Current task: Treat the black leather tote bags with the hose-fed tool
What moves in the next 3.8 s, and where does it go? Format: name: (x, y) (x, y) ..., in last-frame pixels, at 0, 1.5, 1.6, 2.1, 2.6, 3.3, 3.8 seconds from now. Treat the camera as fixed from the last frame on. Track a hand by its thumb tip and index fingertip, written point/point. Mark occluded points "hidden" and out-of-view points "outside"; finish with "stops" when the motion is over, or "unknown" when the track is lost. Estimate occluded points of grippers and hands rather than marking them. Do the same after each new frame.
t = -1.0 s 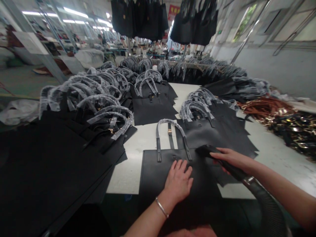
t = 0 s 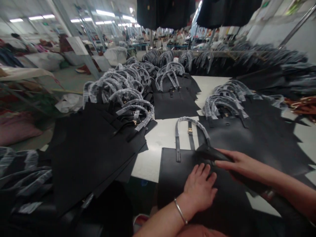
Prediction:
black hose-fed nozzle tool: hidden (211, 166) (209, 168) (216, 163) (214, 175) (211, 176) (213, 178)
left hand: (220, 190)/(216, 174) (220, 189)/(214, 174) (221, 188)/(214, 175) (180, 159)/(178, 154) (176, 156)/(175, 154) (178, 159)/(178, 157) (176, 157)/(175, 154)

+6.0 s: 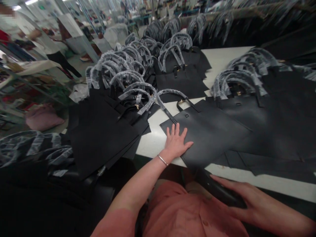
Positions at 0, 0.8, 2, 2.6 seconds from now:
black hose-fed nozzle tool: (222, 189) (307, 187) outside (295, 184)
black leather tote panel with wrapped handle: (205, 138) (196, 145) (195, 147) (193, 150)
right hand: (223, 201)/(210, 175) (293, 182)/(284, 170) outside/(302, 185) (282, 179)/(270, 165)

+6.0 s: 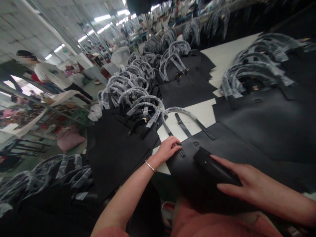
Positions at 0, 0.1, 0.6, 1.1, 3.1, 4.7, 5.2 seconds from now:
black hose-fed nozzle tool: hidden (216, 168) (219, 157) (225, 139) (259, 175) hidden hidden
black leather tote panel with wrapped handle: (213, 174) (212, 173) (208, 166) (210, 163) (229, 186) hidden hidden
left hand: (181, 147)/(180, 143) (180, 143)/(180, 140) (184, 123)/(185, 124) (204, 129)/(207, 121) (216, 162)/(208, 151) unknown

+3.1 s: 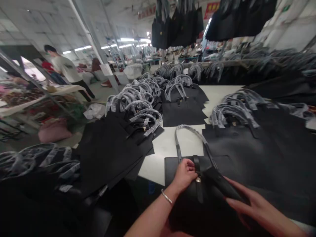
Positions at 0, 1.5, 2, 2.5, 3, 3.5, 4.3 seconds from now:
black hose-fed nozzle tool: (227, 189) hidden hidden (262, 191) (240, 182) (231, 168) (214, 170)
black leather tote panel with wrapped handle: (205, 197) hidden hidden (207, 194) (205, 193) (206, 191) (205, 190)

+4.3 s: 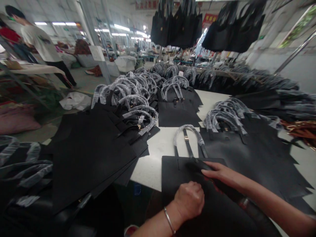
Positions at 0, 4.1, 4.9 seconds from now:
black hose-fed nozzle tool: (215, 176) (249, 185) (233, 171)
bunch of black tote panels: hidden (183, 167) (176, 168)
left hand: (203, 197)/(202, 197) (195, 177)/(196, 168) (203, 170)/(199, 158)
right hand: (201, 171)/(198, 167) (250, 190)/(245, 178) (227, 165)/(221, 162)

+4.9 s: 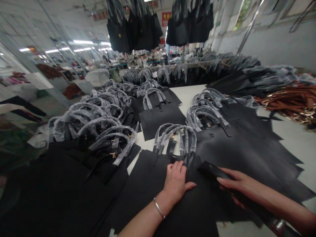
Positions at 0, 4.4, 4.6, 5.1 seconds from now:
black hose-fed nozzle tool: (225, 180) (280, 217) outside outside
bunch of black tote panels: (165, 194) (147, 113) stops
black leather tote panel with wrapped handle: (227, 157) (219, 168) (217, 169) (221, 185)
left hand: (196, 186)/(187, 171) (201, 136)/(192, 133) (199, 140)/(191, 137) (244, 175)/(246, 171)
right hand: (215, 178)/(211, 169) (289, 233)/(280, 205) outside outside

